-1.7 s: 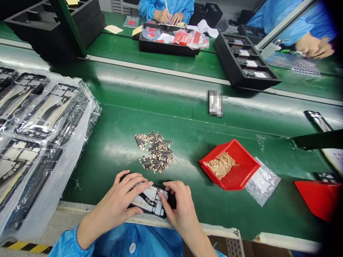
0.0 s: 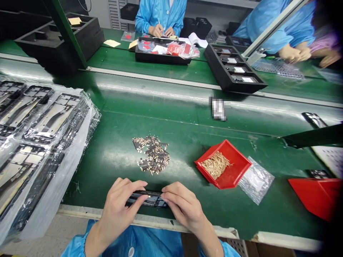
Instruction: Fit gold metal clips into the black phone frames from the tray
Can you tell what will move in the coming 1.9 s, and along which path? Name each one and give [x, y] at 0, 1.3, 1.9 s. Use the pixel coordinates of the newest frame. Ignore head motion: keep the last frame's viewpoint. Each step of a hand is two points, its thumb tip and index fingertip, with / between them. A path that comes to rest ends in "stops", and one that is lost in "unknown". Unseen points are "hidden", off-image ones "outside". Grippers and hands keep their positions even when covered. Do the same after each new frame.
black phone frame: [148, 199] [147, 198] [148, 207]
left hand: [144, 191]/[146, 186] [139, 195]/[137, 210] [140, 196]/[148, 196]

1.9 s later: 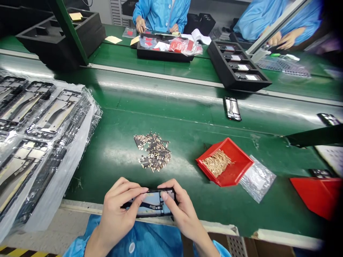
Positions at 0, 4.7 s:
black phone frame: [149, 203] [317, 74]

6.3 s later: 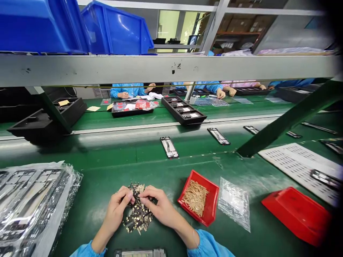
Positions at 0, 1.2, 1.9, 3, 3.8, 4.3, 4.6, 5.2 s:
black phone frame: [141, 253] [141, 253] [141, 253] outside outside outside outside outside
small black and gold clip: hidden hidden [158, 244] [151, 253] hidden hidden hidden hidden
right hand: [139, 199]/[137, 201] [178, 222]/[173, 216] [210, 211]/[199, 200] [155, 251]/outside [155, 252]/[153, 252] outside [157, 253]/outside [157, 256]/outside

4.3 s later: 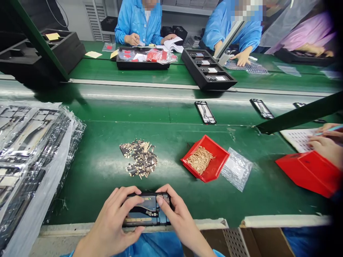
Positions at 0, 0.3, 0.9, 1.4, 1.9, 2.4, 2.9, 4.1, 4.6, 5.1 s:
black phone frame: [146, 209] [145, 210] [138, 211] [130, 200] [127, 198] [126, 206] [122, 212] [165, 87] stops
black phone frame: hidden hidden hidden hidden hidden hidden hidden outside outside [83, 228]
left hand: [136, 217]/[142, 200] [136, 220]/[144, 191] [138, 206]/[140, 191] [129, 196]/[135, 199] [126, 200]/[126, 216] [130, 196]/[133, 194] [128, 197]/[131, 197] outside outside [81, 219]/[79, 201]
right hand: [159, 196]/[157, 199] [159, 193]/[158, 199] [159, 195]/[156, 198] [158, 194]/[154, 199] [155, 197]/[153, 200] [151, 197]/[148, 196] [151, 195]/[148, 197] [149, 143]/[146, 143] [149, 144]/[146, 145] [137, 159]/[137, 161]

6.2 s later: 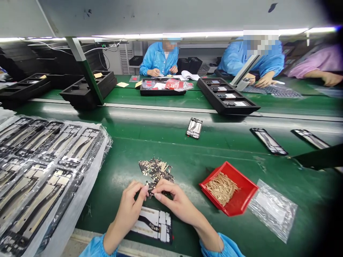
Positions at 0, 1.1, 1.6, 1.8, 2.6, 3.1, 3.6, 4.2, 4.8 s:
small black and gold clip: [149, 191] [151, 193] [146, 189] [166, 207] [172, 223] [160, 213] hidden hidden hidden
left hand: [147, 185]/[146, 200] [150, 195]/[156, 189] [147, 191]/[148, 188] [168, 209]/[167, 213] [172, 224]/[170, 206] [142, 230]/[148, 206] [142, 232]/[147, 207] [142, 231]/[147, 207] [144, 233]/[146, 222]
right hand: [154, 194]/[151, 196] [155, 196]/[153, 199] [233, 199]/[228, 194] [227, 206]/[219, 196] [202, 214]/[192, 210] [164, 212]/[163, 218] [164, 211]/[163, 218] [164, 211]/[161, 215] [163, 216]/[162, 220]

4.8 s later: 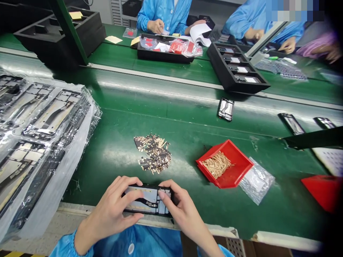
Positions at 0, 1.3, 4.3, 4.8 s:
black phone frame: [146, 201] [147, 205] [195, 98] [195, 98]
left hand: [139, 205]/[142, 197] [143, 192]/[145, 181] unknown
right hand: [160, 191]/[158, 193] [165, 193]/[157, 194] [172, 139]/[169, 138] [170, 162]/[169, 163]

